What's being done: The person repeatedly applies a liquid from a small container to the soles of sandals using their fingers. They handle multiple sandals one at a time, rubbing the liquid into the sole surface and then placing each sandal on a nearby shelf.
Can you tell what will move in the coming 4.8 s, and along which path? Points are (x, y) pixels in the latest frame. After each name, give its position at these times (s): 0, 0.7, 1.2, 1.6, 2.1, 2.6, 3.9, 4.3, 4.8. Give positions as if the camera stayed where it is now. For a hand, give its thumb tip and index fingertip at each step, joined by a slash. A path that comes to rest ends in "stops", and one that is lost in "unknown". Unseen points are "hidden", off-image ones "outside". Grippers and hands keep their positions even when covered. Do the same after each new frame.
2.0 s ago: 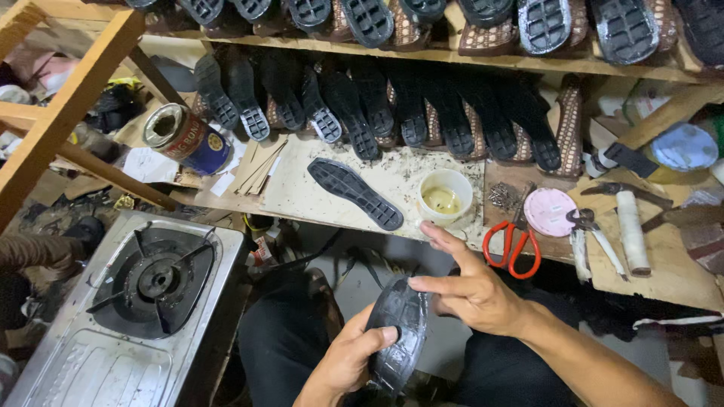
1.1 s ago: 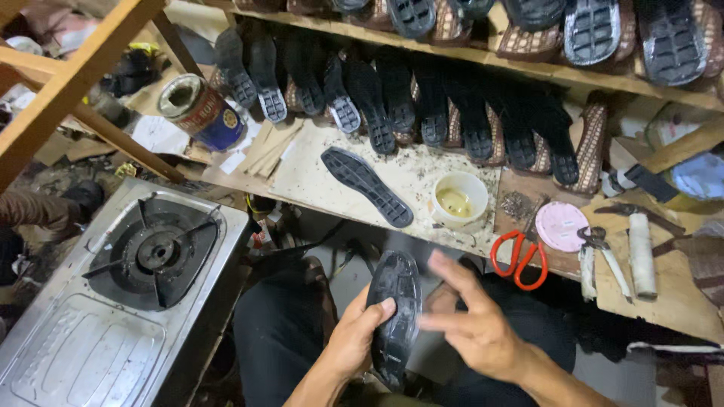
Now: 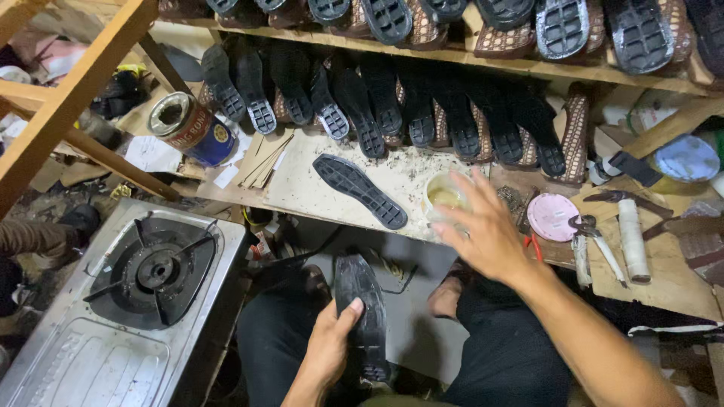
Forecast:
black rubber sandal sole: (362, 319) (366, 320) (386, 311) (387, 308) (388, 310) (370, 286) (380, 302) (386, 308) (384, 298)
left hand: (359, 304)/(370, 301) (357, 302)/(372, 289) (374, 291)/(388, 278) (375, 285)/(390, 280) (370, 278)/(384, 269) (377, 314)/(375, 283) (372, 334)/(384, 291) (377, 333)/(393, 286) (375, 317)/(386, 275)
right hand: (437, 232)/(435, 212) (455, 214)/(449, 233) (418, 332)/(398, 318) (419, 326)/(404, 314) (416, 334)/(406, 308) (413, 326)/(408, 277) (433, 303)/(411, 289) (434, 303)/(411, 297) (430, 302)/(404, 308)

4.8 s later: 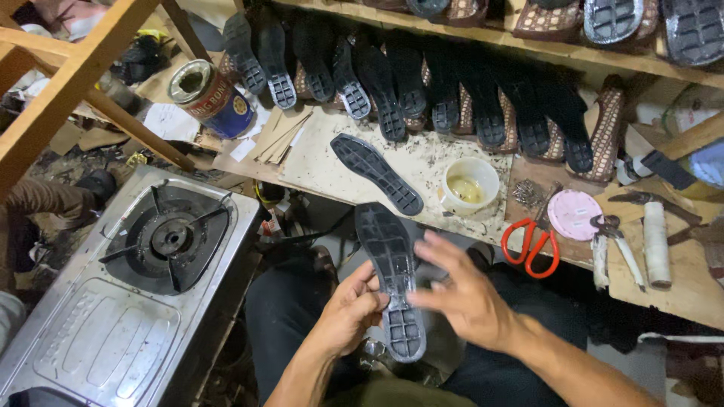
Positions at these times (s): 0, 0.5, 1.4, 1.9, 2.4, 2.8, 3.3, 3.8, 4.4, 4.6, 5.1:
black rubber sandal sole: (393, 283) (385, 267) (415, 314) (379, 292) (367, 300) (393, 293) (406, 305) (402, 299) (400, 294) (401, 293) (371, 305)
left hand: (382, 300)/(396, 260) (374, 272)/(382, 242) (404, 334)/(415, 293) (380, 315)/(375, 285) (364, 312)/(359, 272) (387, 304)/(391, 261) (401, 314)/(410, 266) (397, 309)/(402, 263) (398, 300)/(402, 262) (396, 302)/(400, 265) (372, 318)/(373, 287)
right hand: (439, 290)/(413, 294) (441, 307)/(417, 311) (429, 277)/(420, 232) (436, 201)/(451, 180) (533, 115)/(494, 126) (495, 195)/(468, 195) (451, 258)/(429, 245) (444, 292)/(413, 282) (436, 284)/(405, 280) (437, 286)/(403, 278) (437, 221)/(448, 188)

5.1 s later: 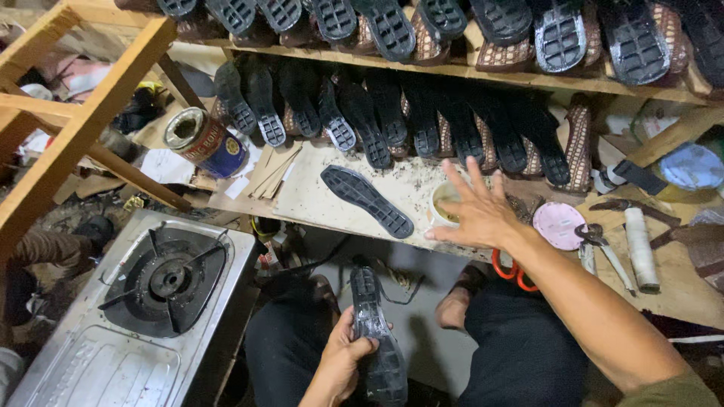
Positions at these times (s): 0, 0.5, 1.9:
black rubber sandal sole: (373, 331) (368, 331) (389, 302)
left hand: (375, 344)/(374, 312) (365, 341)/(367, 307) (387, 311)/(389, 282)
right hand: (431, 241)/(439, 208) (464, 205)/(469, 214) (425, 329)/(413, 301)

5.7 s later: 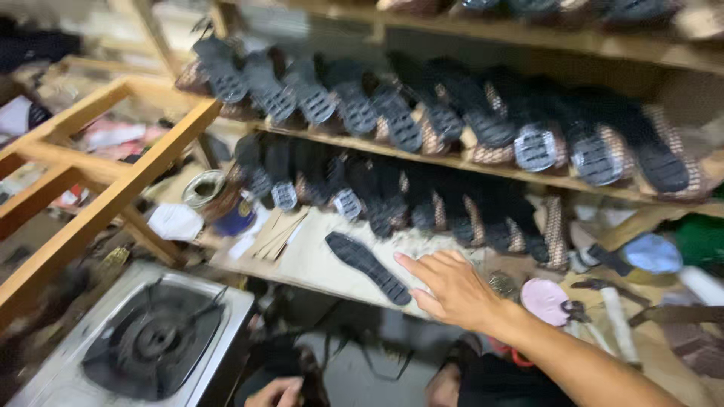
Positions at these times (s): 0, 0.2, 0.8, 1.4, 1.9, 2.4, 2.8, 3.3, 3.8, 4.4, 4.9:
black rubber sandal sole: (368, 267) (362, 262) (334, 350) (314, 404) (311, 405) (368, 400) outside (382, 402) (393, 398) outside (367, 390)
left hand: (301, 383)/(291, 382) (310, 392)/(301, 384) (327, 350)/(330, 342) (286, 382)/(311, 377) (309, 397)/(314, 382) (365, 376)/(376, 361) (384, 401)/(397, 384) (380, 390)/(389, 370) (393, 401)/(394, 362) outside/(403, 371) (346, 362)/(359, 343)
right hand: (413, 297)/(398, 255) (385, 314)/(373, 276) outside/(355, 378) (434, 284)/(441, 268) (475, 243)/(464, 240) (440, 363)/(424, 342) (434, 379)/(411, 346) outside/(410, 398) (395, 398)/(396, 338) (410, 388)/(400, 354) outside/(403, 374)

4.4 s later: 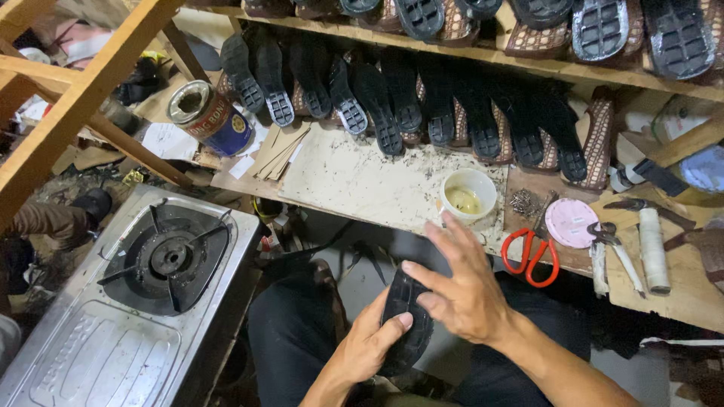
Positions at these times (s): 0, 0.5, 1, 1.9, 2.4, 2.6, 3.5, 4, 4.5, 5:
black rubber sandal sole: (405, 320) (375, 304) (356, 300) (385, 303) (398, 310) (394, 308) (383, 294) (394, 290) (392, 291) (377, 276)
left hand: (404, 319)/(411, 287) (355, 279)/(369, 261) (355, 305)/(362, 285) (382, 327)/(388, 290) (391, 332)/(404, 289) (388, 326)/(398, 286) (383, 313)/(384, 286) (392, 314)/(399, 274) (384, 319)/(393, 275) (371, 294)/(376, 253)
right hand: (416, 304)/(407, 274) (417, 333)/(410, 292) (444, 255)/(446, 225) (465, 263)/(447, 258) (441, 300)/(412, 286) (444, 301)/(420, 293) (467, 226)/(474, 212) (453, 266)/(446, 257) (420, 299)/(393, 276) (422, 302)/(398, 291)

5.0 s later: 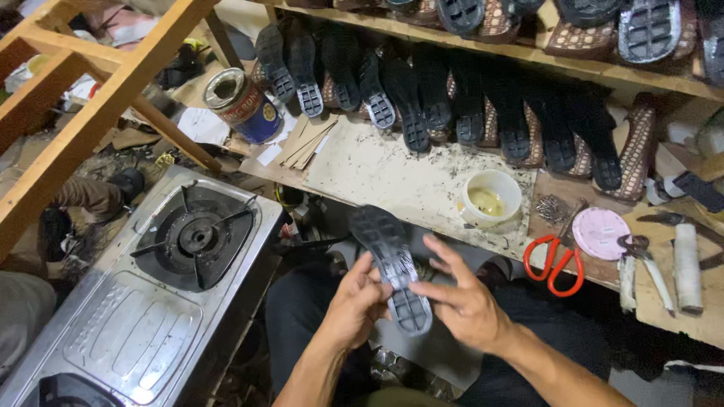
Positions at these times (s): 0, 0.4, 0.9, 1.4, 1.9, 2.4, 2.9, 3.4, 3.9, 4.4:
black rubber sandal sole: (394, 270) (370, 255) (386, 292) (439, 263) (452, 283) (464, 275) (396, 312) (379, 315) (388, 301) (410, 305)
left hand: (386, 288)/(394, 248) (380, 274)/(372, 245) (357, 314)/(380, 296) (379, 362)/(391, 349) outside/(382, 384) (401, 406)/(399, 347) (398, 320)/(397, 297) (377, 321)/(373, 296) (383, 304)/(385, 274) (406, 302)/(412, 271)
right hand: (437, 301)/(413, 287) (424, 315)/(407, 305) (456, 292)/(454, 233) (485, 267)/(488, 208) (487, 277)/(486, 220) (485, 280)/(484, 222) (447, 257)/(445, 223) (469, 184)/(469, 192) (503, 199)/(500, 215) (447, 296)/(424, 276)

